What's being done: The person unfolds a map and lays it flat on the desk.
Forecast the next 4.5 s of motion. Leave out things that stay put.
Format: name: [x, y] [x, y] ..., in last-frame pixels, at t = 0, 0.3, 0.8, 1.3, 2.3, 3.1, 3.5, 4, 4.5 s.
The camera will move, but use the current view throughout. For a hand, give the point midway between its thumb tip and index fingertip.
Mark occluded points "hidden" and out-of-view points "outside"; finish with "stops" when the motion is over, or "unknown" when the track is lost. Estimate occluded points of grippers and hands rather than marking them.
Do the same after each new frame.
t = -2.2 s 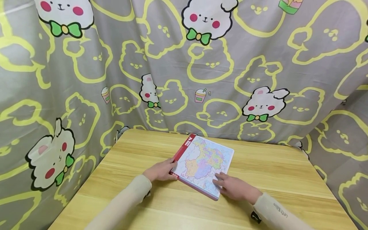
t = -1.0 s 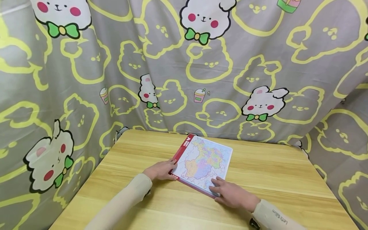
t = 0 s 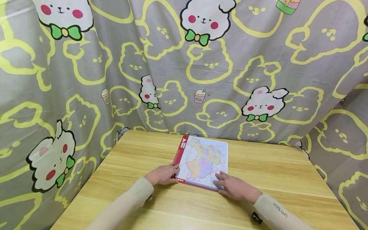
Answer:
right hand: [217, 189] [217, 186] [220, 181] [220, 180] [198, 176] [186, 177] [186, 176] [187, 174] [188, 171]

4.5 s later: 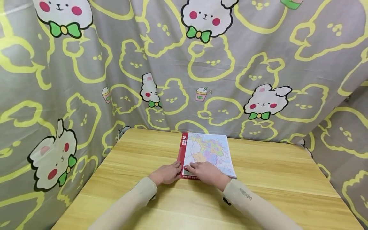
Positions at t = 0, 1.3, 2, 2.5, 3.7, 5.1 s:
colorful folding map with red edge: [206, 155] [211, 155] [212, 156] [213, 155] [213, 152] [210, 153]
left hand: [182, 172] [182, 174] [176, 174] [171, 173] [158, 171] [142, 167]
right hand: [190, 170] [206, 165] [217, 163] [226, 160] [240, 159] [246, 169]

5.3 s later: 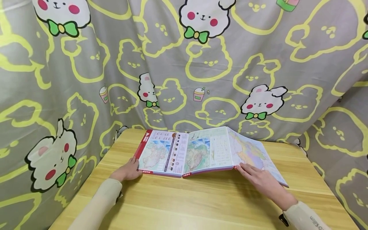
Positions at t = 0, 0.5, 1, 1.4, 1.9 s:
right hand: [244, 172] [242, 175] [240, 181] [238, 182] [238, 185]

